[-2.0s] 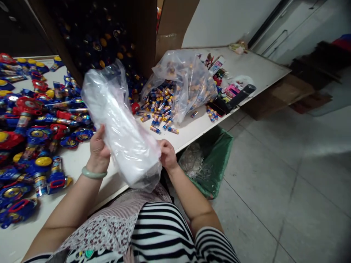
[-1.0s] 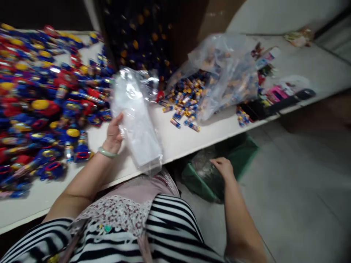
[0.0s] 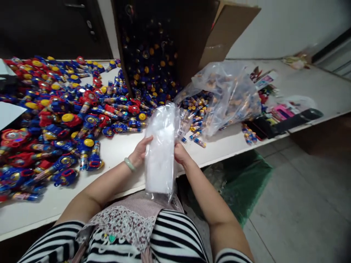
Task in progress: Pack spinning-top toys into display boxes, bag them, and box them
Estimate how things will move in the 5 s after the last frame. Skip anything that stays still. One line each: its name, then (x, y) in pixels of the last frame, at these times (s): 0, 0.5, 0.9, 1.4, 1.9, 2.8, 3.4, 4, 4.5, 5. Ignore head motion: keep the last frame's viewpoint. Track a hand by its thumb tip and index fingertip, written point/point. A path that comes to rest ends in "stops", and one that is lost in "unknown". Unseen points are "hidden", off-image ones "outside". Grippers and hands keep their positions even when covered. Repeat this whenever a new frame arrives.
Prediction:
stack of clear plastic bags: (162, 150) (162, 142) (169, 143) (170, 141) (169, 141) (170, 142) (169, 98) (166, 74) (162, 74) (162, 74)
right hand: (162, 143)/(161, 142) (169, 136)/(170, 136) (182, 140)/(183, 137) (180, 143)/(184, 138) (181, 141)/(186, 136) (175, 145)/(184, 138) (176, 104)/(178, 97) (176, 83)/(175, 80) unknown

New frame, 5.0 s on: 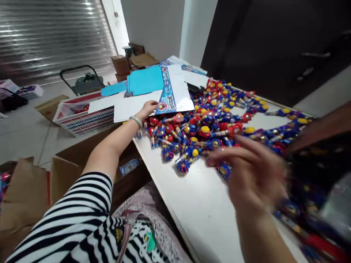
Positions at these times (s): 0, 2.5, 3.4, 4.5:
blue and white display box: (162, 95) hidden outside outside

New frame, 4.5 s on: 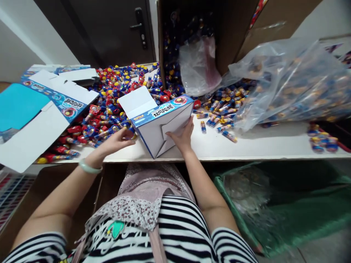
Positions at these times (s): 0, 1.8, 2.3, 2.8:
blue and white display box: (160, 123) (120, 82) stops
blue cardboard insert: (19, 106) (152, 128) (159, 109) (155, 116)
left hand: (138, 141)/(136, 132) (105, 131)/(116, 130) (114, 125)/(118, 119) (123, 120)/(134, 121)
right hand: (167, 132)/(193, 115) (173, 133)/(176, 129) (181, 122)/(178, 121) (174, 120)/(163, 118)

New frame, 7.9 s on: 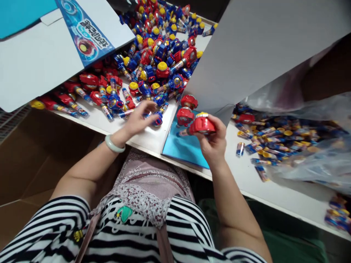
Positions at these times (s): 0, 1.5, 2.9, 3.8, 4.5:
red spinning-top toy: (202, 126) hidden (185, 132) stops
red spinning-top toy: hidden (162, 106) (188, 143) (182, 150) (182, 150)
blue spinning-top toy: hidden hidden (155, 102) (184, 111) (216, 106)
left hand: (162, 118)/(160, 109) (159, 102)/(162, 120) (144, 118)/(143, 110) (172, 126)/(172, 117) (127, 120)/(132, 118)
right hand: (191, 129)/(202, 111) (160, 124)/(169, 81) (183, 149)/(191, 137) (186, 142)/(197, 120) (210, 111)/(213, 97)

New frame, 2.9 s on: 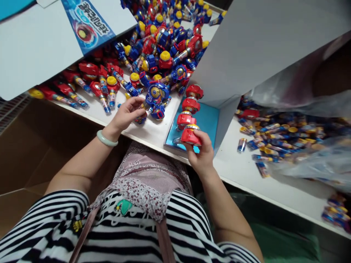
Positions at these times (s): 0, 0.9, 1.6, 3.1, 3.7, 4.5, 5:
red spinning-top toy: (191, 137) (183, 144) stops
blue spinning-top toy: (157, 94) (188, 103) (221, 100) (214, 106) stops
blue spinning-top toy: hidden (138, 116) (138, 118) (223, 125) (217, 122) (211, 120) (211, 120)
blue spinning-top toy: hidden hidden (157, 113) (157, 113) (222, 93) (216, 139) (224, 133)
blue spinning-top toy: hidden hidden (136, 93) (136, 93) (136, 93) (152, 105) (152, 96)
left hand: (146, 110)/(145, 102) (175, 118)/(174, 109) (128, 113)/(134, 111) (162, 118)/(160, 106) (182, 121)/(189, 117) (156, 107)/(156, 99) (147, 90)/(157, 88)
right hand: (185, 143)/(194, 130) (188, 135)/(201, 113) (214, 105)/(218, 90) (215, 128)/(222, 114) (222, 104)/(263, 67) (218, 145)/(221, 130) (216, 142)/(229, 126)

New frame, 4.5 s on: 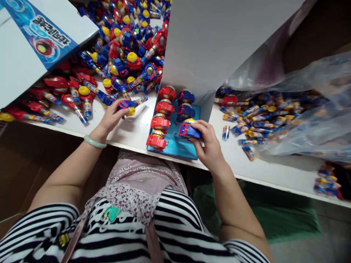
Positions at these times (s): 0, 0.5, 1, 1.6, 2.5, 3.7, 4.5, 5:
blue spinning-top toy: (189, 131) (198, 123) (182, 130) stops
blue spinning-top toy: (127, 108) (114, 100) (140, 104) (217, 99) (212, 100) hidden (208, 105) (208, 105)
blue spinning-top toy: hidden hidden hidden hidden (116, 69) (236, 95) (214, 123) (210, 121)
left hand: (129, 109)/(129, 101) (98, 94)/(114, 90) (128, 81)/(143, 94) (135, 100)/(132, 95) (112, 106)/(113, 101) (183, 125)/(194, 128) (132, 101)/(135, 99) (177, 143)/(190, 133)
right hand: (190, 136)/(188, 121) (190, 133)/(199, 116) (178, 133)/(186, 109) (208, 103)/(217, 87) (203, 108)/(201, 92) (230, 108)/(255, 69) (205, 130)/(216, 116) (203, 128)/(208, 113)

